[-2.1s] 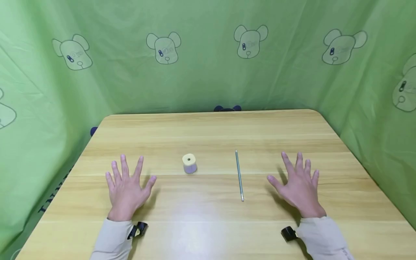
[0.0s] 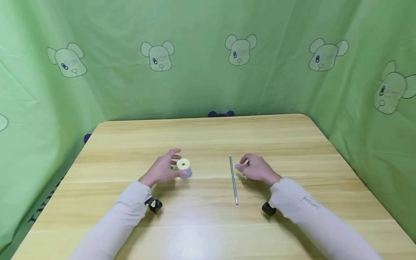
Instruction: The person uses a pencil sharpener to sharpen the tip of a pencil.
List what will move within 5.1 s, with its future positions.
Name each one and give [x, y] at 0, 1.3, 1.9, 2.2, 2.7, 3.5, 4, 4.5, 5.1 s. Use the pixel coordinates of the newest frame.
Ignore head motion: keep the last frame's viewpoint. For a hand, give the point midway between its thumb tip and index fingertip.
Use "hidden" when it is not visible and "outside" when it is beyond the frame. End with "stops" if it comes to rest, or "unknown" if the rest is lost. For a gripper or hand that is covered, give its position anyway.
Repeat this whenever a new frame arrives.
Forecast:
purple and yellow pencil sharpener: [184, 168] [184, 168] [184, 166] [183, 164] [184, 159] [190, 158] [192, 158] stops
teal pencil: [233, 179] [239, 177] [241, 171] [242, 163] [240, 155] [228, 158] [225, 158] stops
left hand: [194, 161] [197, 167] [198, 166] [197, 165] [197, 162] [205, 160] [207, 160] stops
right hand: [248, 164] [246, 173] [247, 168] [249, 163] [249, 156] [238, 158] [235, 158] [233, 161] [237, 156]

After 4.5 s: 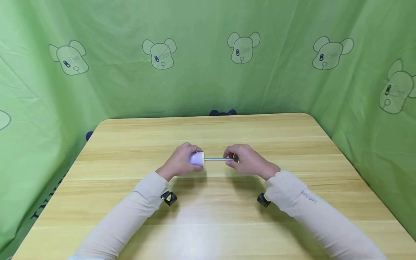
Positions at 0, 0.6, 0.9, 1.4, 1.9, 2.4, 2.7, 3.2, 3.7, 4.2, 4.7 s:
purple and yellow pencil sharpener: [198, 159] [196, 158] [194, 155] [195, 155] [195, 155] [195, 154] [195, 153] [193, 150] stops
teal pencil: [224, 159] [224, 156] [223, 154] [224, 155] [224, 157] [224, 158] [223, 156] [223, 152] stops
left hand: [212, 160] [211, 159] [211, 157] [213, 155] [213, 155] [212, 154] [212, 152] [211, 149] stops
right hand: [235, 160] [239, 155] [240, 155] [242, 156] [243, 159] [243, 160] [241, 156] [242, 154] [243, 152] stops

